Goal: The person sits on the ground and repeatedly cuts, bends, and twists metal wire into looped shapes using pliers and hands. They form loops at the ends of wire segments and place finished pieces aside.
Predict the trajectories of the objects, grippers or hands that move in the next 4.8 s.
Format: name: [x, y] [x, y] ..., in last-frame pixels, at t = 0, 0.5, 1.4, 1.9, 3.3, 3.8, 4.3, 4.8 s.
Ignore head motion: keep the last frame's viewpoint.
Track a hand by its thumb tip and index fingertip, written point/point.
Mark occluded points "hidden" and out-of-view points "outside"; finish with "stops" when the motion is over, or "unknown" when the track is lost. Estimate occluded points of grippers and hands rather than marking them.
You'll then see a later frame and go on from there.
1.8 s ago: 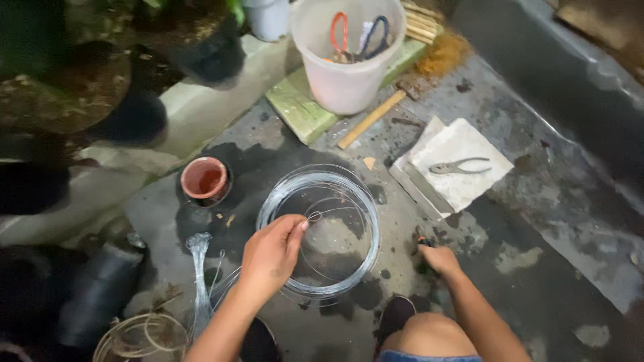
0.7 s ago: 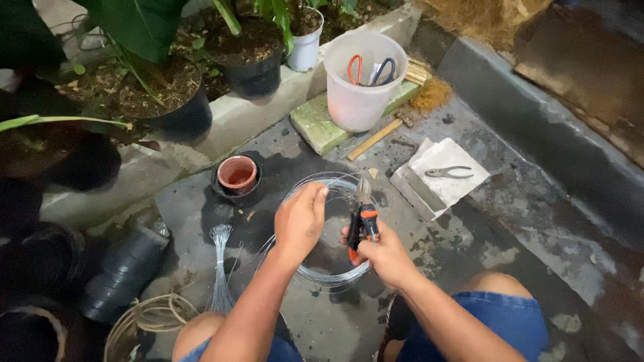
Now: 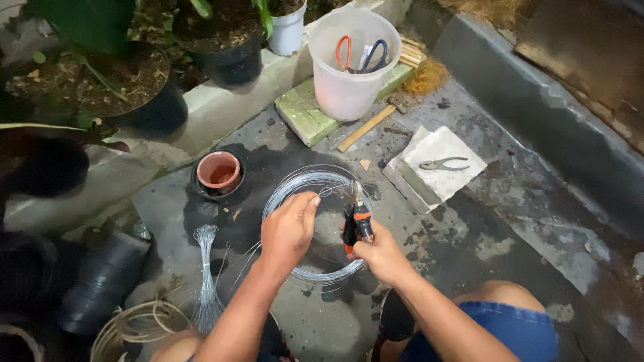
orange and black cutting pliers: [358, 218] [359, 220] [363, 219] [380, 191] [439, 177] stops
looped wire strands: [319, 195] [319, 198] [322, 200] [318, 203] [350, 220] [351, 208] [348, 205] [341, 210]
left hand: [316, 200]/[315, 196] [316, 203]/[315, 199] [319, 204]/[317, 200] [314, 208]/[314, 204] [344, 221]/[349, 229] [346, 214]/[347, 212] [346, 211]/[346, 212] [338, 213]/[341, 214]
right hand: [356, 246]/[345, 227] [359, 243]/[349, 228] [362, 242]/[352, 227] [374, 205]/[374, 206] [357, 221]/[349, 215] [354, 202]/[354, 202] [352, 200]/[350, 201] [346, 202]/[345, 204]

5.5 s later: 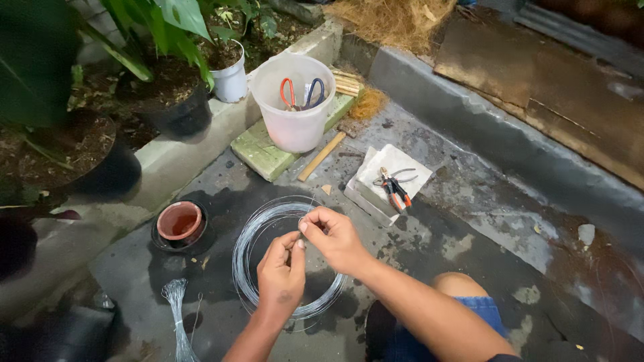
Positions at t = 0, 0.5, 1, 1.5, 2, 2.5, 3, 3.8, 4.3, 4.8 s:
looped wire strands: [302, 235] [299, 235] [300, 230] [293, 227] [294, 234] [312, 241] [323, 248] [315, 247] [306, 242] [302, 239]
left hand: [300, 244]/[299, 236] [296, 243]/[297, 237] [295, 237]/[296, 230] [286, 234]/[286, 225] [285, 238]/[284, 227] [302, 249]/[305, 240] [313, 259]/[319, 249] [309, 255]/[317, 247] [298, 249]/[302, 243] [296, 245]/[299, 241]
right hand: [304, 226]/[303, 229] [301, 227]/[299, 225] [314, 220]/[306, 219] [317, 222]/[312, 228] [308, 231]/[308, 235] [324, 219]/[318, 229] [326, 221]/[327, 227] [313, 230]/[312, 234] [310, 233]/[307, 238] [313, 237]/[309, 232]

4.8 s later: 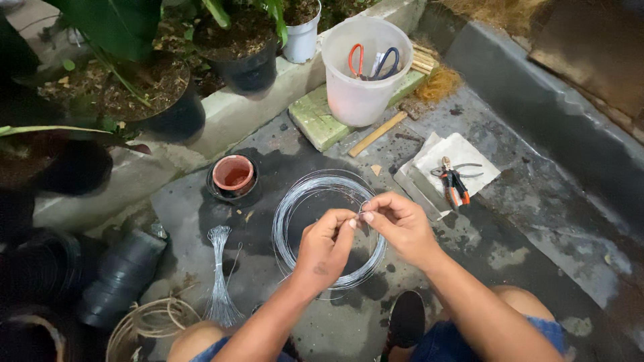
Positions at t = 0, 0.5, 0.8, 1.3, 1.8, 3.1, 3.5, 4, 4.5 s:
looped wire strands: [358, 217] [356, 216] [356, 217] [352, 216] [351, 221] [361, 235] [349, 227] [350, 222] [355, 230]
left hand: [352, 222]/[355, 219] [351, 221]/[355, 220] [347, 222]/[354, 226] [348, 222]/[350, 222] [350, 226]/[347, 220] [355, 244]/[355, 236] [344, 235]/[343, 226] [347, 229]/[343, 221] [351, 244]/[343, 240]
right hand: [368, 217]/[366, 212] [365, 217]/[363, 214] [366, 220]/[363, 215] [359, 221]/[355, 213] [360, 233]/[359, 226] [376, 225]/[371, 226] [359, 232]/[352, 234] [368, 236]/[363, 230] [373, 231]/[372, 228]

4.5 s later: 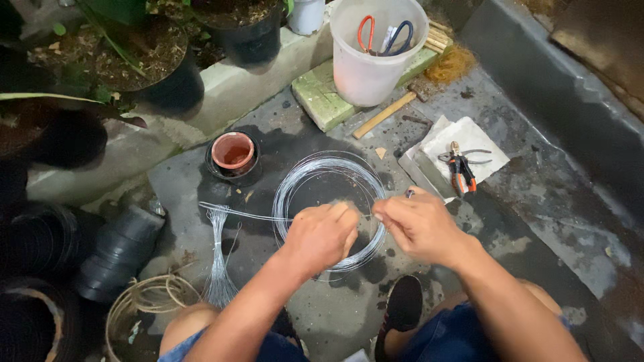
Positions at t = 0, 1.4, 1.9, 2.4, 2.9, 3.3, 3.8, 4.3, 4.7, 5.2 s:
looped wire strands: [360, 214] [361, 215] [366, 223] [350, 204] [363, 217] [357, 215] [346, 200] [349, 202] [363, 218] [355, 214]
left hand: [355, 228]/[347, 225] [354, 228]/[350, 225] [364, 242]/[365, 232] [347, 212]/[345, 206] [359, 233]/[355, 229] [354, 224]/[356, 217] [342, 203]/[341, 202] [344, 211]/[341, 207] [358, 233]/[351, 232] [352, 220]/[353, 215]
right hand: [379, 216]/[378, 213] [377, 223]/[370, 213] [372, 217]/[372, 222] [355, 215]/[354, 218] [373, 215]/[373, 214] [361, 209]/[360, 214] [356, 208]/[356, 210] [362, 217]/[359, 211] [371, 214]/[373, 212] [359, 206]/[356, 210]

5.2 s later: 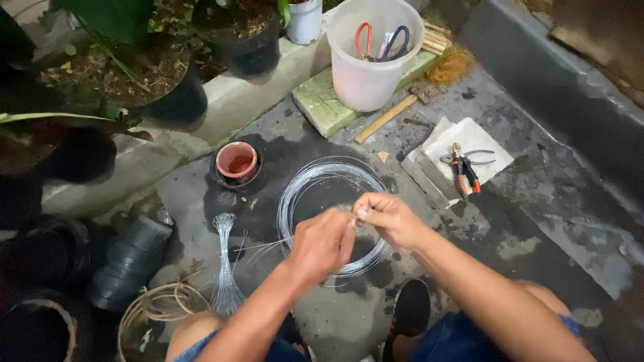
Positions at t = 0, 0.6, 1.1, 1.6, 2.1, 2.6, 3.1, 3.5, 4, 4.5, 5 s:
looped wire strands: [355, 218] [354, 215] [365, 231] [354, 222] [356, 216] [355, 219] [356, 222] [359, 222] [356, 223] [352, 224] [359, 213]
left hand: [352, 225]/[352, 220] [349, 228]/[342, 228] [361, 244]/[361, 237] [349, 226]/[349, 222] [348, 230]/[353, 211] [348, 223]/[353, 219] [351, 228]/[352, 225] [359, 228]/[354, 222] [355, 226]/[352, 228] [350, 219]/[347, 233] [353, 226]/[356, 212]
right hand: [359, 210]/[357, 214] [364, 218]/[363, 215] [362, 217]/[362, 224] [363, 216]/[361, 222] [363, 216]/[363, 219] [361, 218]/[362, 218] [362, 218]/[364, 222] [363, 217]/[364, 223] [360, 220]/[360, 223] [358, 228]/[358, 228] [367, 210]/[365, 216]

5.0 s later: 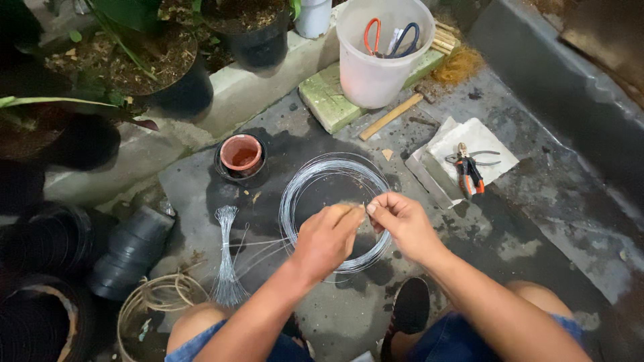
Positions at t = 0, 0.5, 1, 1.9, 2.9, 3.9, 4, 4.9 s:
looped wire strands: [364, 210] [363, 213] [354, 221] [363, 216] [362, 219] [361, 207] [357, 191] [308, 171]
left hand: [358, 223]/[362, 209] [360, 217]/[360, 211] [353, 224]/[355, 231] [362, 225]/[362, 219] [358, 217]/[358, 223] [357, 205]/[361, 211] [346, 190]/[351, 194] [302, 165]/[310, 168]
right hand: [372, 208]/[369, 213] [368, 213]/[367, 214] [361, 221]/[361, 220] [367, 213]/[369, 219] [369, 221]/[371, 219] [370, 207]/[369, 195] [366, 196]/[361, 184] [329, 234]/[321, 232]

